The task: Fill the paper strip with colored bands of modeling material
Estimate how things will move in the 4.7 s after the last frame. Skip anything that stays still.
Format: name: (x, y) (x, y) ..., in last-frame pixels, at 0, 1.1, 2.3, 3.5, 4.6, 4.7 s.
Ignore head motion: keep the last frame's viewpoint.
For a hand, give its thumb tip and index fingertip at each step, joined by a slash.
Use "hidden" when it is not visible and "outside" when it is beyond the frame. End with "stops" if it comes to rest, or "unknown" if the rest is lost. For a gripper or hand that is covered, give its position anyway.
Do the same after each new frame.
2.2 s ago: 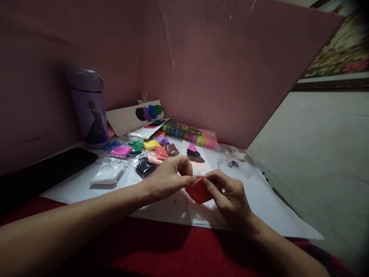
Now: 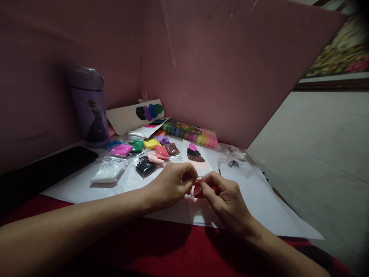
left hand: (193, 182)/(196, 184) (197, 181)/(201, 187) (193, 184)/(195, 188) (193, 186)/(196, 189) (200, 183)/(195, 192) (199, 183)/(194, 192)
right hand: (201, 184)/(201, 191) (200, 183)/(199, 196) (199, 187)/(200, 200) (199, 184)/(200, 196) (204, 182)/(206, 194) (203, 182)/(206, 194)

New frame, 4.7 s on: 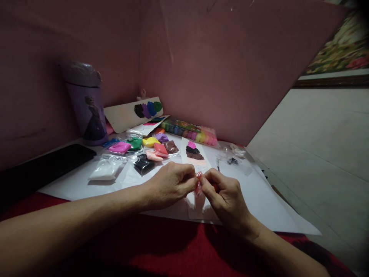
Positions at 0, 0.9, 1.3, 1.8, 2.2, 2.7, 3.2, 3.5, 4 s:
left hand: (197, 180)/(192, 189) (196, 181)/(190, 190) (195, 183)/(191, 191) (195, 183)/(190, 191) (195, 182)/(191, 191) (196, 185)/(192, 191) (196, 185)/(192, 191) (195, 187)/(191, 190) (193, 187)/(191, 191)

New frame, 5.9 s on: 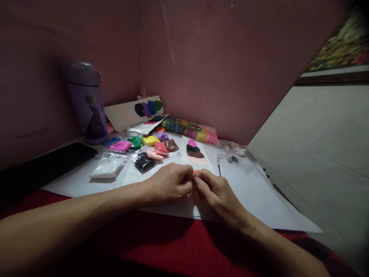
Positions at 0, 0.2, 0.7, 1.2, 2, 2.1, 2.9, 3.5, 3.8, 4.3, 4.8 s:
orange clay in a clear plastic packet: (195, 181) (195, 181) (196, 182) (193, 183) (197, 181) (198, 181) (197, 182) (194, 188) (195, 185) (194, 189) (193, 190)
left hand: (190, 183)/(189, 187) (190, 182)/(189, 187) (191, 173)/(190, 182) (194, 172)/(192, 181) (194, 178)/(198, 182) (194, 179)/(198, 182) (196, 180)/(196, 184) (196, 173)/(193, 182) (196, 176)/(196, 181) (196, 173)/(194, 182) (194, 176)/(194, 183)
right hand: (196, 178)/(198, 190) (196, 177)/(199, 189) (200, 172)/(202, 187) (197, 176)/(199, 190) (200, 172)/(202, 186) (200, 172)/(202, 186) (200, 174)/(200, 187) (197, 177)/(196, 190) stops

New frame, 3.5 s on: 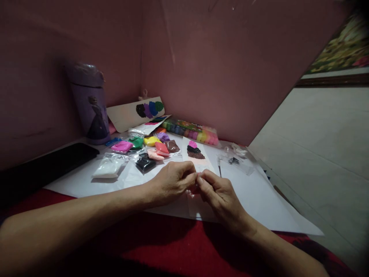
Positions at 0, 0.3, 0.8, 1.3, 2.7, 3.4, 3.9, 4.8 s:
left hand: (197, 173)/(194, 182) (197, 177)/(197, 181) (197, 174)/(195, 183) (195, 177)/(195, 184) (190, 182)/(195, 184) (191, 183)/(194, 187) (191, 183)/(194, 186) (196, 181)/(192, 188)
right hand: (198, 178)/(197, 191) (199, 178)/(198, 191) (198, 179)/(197, 192) (197, 179)/(197, 194) (198, 184)/(199, 197) (198, 185)/(203, 198) (198, 185)/(202, 198) (198, 177)/(200, 189)

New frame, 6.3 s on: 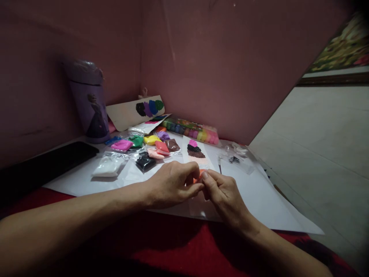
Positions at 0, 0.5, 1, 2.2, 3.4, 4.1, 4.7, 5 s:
orange clay in a clear plastic packet: (199, 179) (199, 183) (198, 186) (197, 186) (197, 188) stops
left hand: (203, 186)/(196, 184) (195, 185)/(195, 183) (193, 183)/(193, 186) (194, 182)/(191, 186) stops
right hand: (203, 172)/(204, 191) (201, 174)/(203, 192) (200, 176)/(204, 192) (199, 178)/(200, 193) stops

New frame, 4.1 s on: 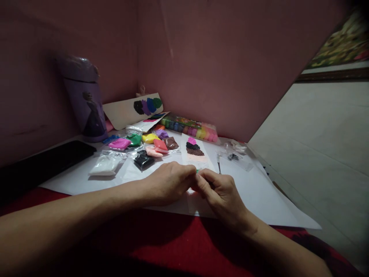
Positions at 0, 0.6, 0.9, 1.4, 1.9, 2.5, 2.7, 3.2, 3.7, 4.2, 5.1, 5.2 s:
orange clay in a clear plastic packet: (194, 186) (194, 186) (194, 187) (194, 187) (191, 187) (191, 187) (191, 187) (201, 180) (204, 179) (206, 180) (201, 185) (201, 183)
left hand: (192, 179)/(188, 185) (192, 179)/(188, 186) (191, 179)/(187, 186) (190, 181)/(188, 187) (186, 184)/(186, 187) (185, 186)/(186, 188) (186, 186)/(186, 188) (186, 186)/(186, 190) (185, 187)/(189, 189) (181, 187)/(187, 192) (186, 185)/(186, 189) (187, 183)/(185, 187)
right hand: (196, 176)/(200, 191) (196, 178)/(200, 193) (195, 177)/(201, 193) (195, 180)/(200, 193) (194, 184)/(192, 190) (193, 186)/(195, 194) (194, 186)/(196, 195) (195, 188)/(194, 196) (194, 188)/(194, 196) (194, 188)/(195, 197) (203, 167)/(205, 182) (216, 156)/(211, 169)

